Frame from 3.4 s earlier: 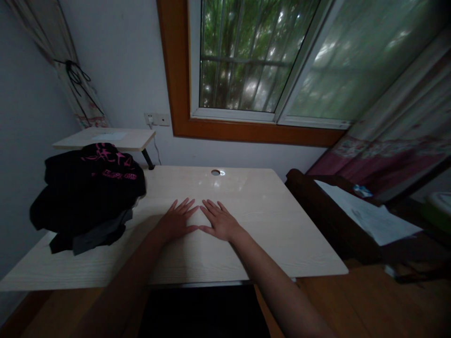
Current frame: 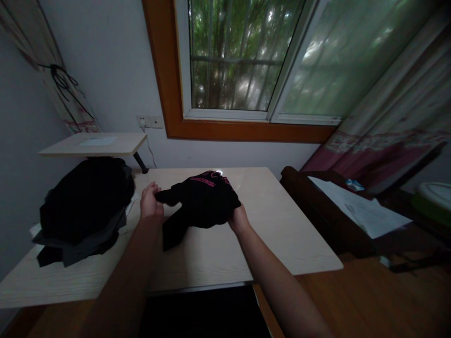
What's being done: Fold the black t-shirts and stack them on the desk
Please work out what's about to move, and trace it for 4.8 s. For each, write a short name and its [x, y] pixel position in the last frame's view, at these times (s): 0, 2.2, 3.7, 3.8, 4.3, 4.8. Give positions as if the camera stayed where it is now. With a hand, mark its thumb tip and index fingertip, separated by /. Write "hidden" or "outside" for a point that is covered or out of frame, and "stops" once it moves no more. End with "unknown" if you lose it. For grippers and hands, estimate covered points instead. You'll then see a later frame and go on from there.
black t-shirt with pink lettering: [203, 201] [217, 210] [198, 222] [196, 220] [217, 213] [226, 222]
left hand: [160, 186]/[158, 184] [196, 216]/[201, 209] [239, 233]/[234, 217] [234, 232]/[236, 219] [194, 198]/[197, 193] [214, 216]/[209, 196]
right hand: [231, 190]/[226, 182] [265, 193]/[267, 186] [216, 192]/[207, 188] [217, 190]/[209, 184] [289, 185]/[292, 179] [287, 194]/[286, 185]

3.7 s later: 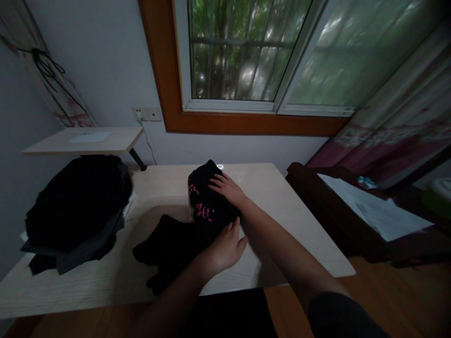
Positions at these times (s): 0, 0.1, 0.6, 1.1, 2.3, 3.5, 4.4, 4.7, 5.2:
black t-shirt with pink lettering: [199, 225] [198, 224] [220, 218] [230, 227] [199, 230] [192, 221] [196, 231] stops
left hand: [245, 238]/[238, 220] [239, 239]/[241, 224] [195, 201]/[198, 195] [216, 219]/[211, 196] unknown
right hand: [219, 191]/[209, 188] [220, 190]/[211, 183] [300, 186]/[303, 179] [296, 195]/[295, 185] [202, 225]/[192, 217] [281, 197]/[280, 191] [245, 200]/[242, 193] [251, 197]/[250, 204] [242, 207]/[249, 209]

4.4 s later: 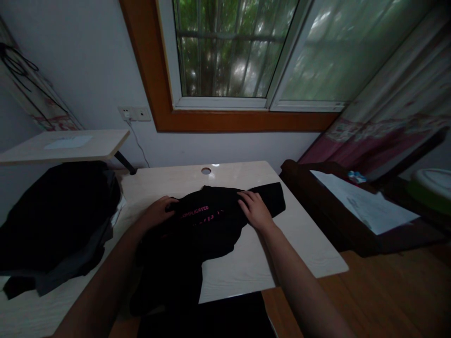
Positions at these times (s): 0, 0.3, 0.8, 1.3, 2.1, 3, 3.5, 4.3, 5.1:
black t-shirt with pink lettering: [189, 237] [189, 237] [187, 238] [189, 238] [190, 238] [189, 233] [189, 232] [189, 235] [184, 249]
left hand: [175, 211]/[179, 203] [167, 207]/[171, 204] [157, 207]/[157, 209] [162, 203]/[159, 193] [170, 219]/[173, 203] [137, 196]/[126, 186] [167, 209]/[168, 195] [165, 215]/[160, 226] [158, 233]/[158, 238]
right hand: [239, 201]/[235, 194] [245, 198]/[244, 205] [236, 209]/[243, 210] [248, 199]/[247, 194] [269, 193]/[273, 192] [263, 193]/[267, 190] [263, 195]/[264, 189] [259, 195]/[259, 191] [246, 203]/[240, 196]

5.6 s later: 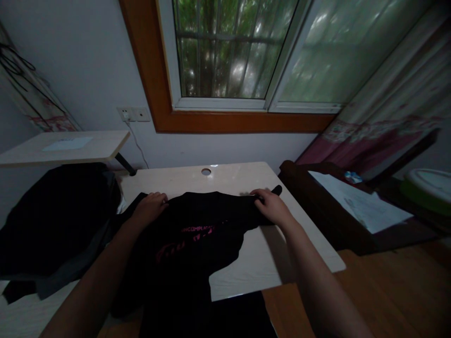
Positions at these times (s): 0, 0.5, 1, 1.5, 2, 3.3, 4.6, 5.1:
black t-shirt with pink lettering: [185, 250] [185, 244] [191, 227] [191, 226] [191, 226] [191, 198] [190, 199] [204, 206]
left hand: [167, 204]/[167, 202] [153, 186]/[152, 185] [166, 184]/[162, 170] [161, 222]/[161, 223] [152, 229]/[155, 222] [162, 186]/[164, 181] [180, 219]/[191, 208] [175, 224]/[189, 218]
right hand: [256, 200]/[251, 194] [260, 203]/[261, 203] [248, 176]/[246, 168] [238, 223]/[228, 215] [242, 221]/[235, 219] [233, 188]/[227, 181] [210, 207]/[196, 204] unknown

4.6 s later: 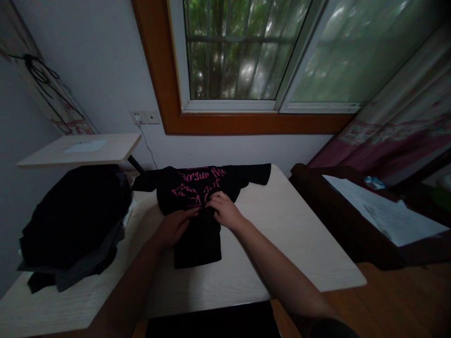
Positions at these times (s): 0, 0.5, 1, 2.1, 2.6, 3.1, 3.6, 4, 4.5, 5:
black t-shirt with pink lettering: [197, 202] [211, 209] [213, 210] [201, 231] [200, 230] [203, 233] [207, 239] stops
left hand: [188, 222]/[198, 210] [182, 226]/[196, 221] [171, 243]/[191, 237] [146, 240]/[148, 235] [147, 227]/[147, 220] [145, 239]/[144, 243] [151, 253]/[152, 257] [167, 230]/[169, 222] [177, 208]/[173, 205] [171, 211]/[168, 213]

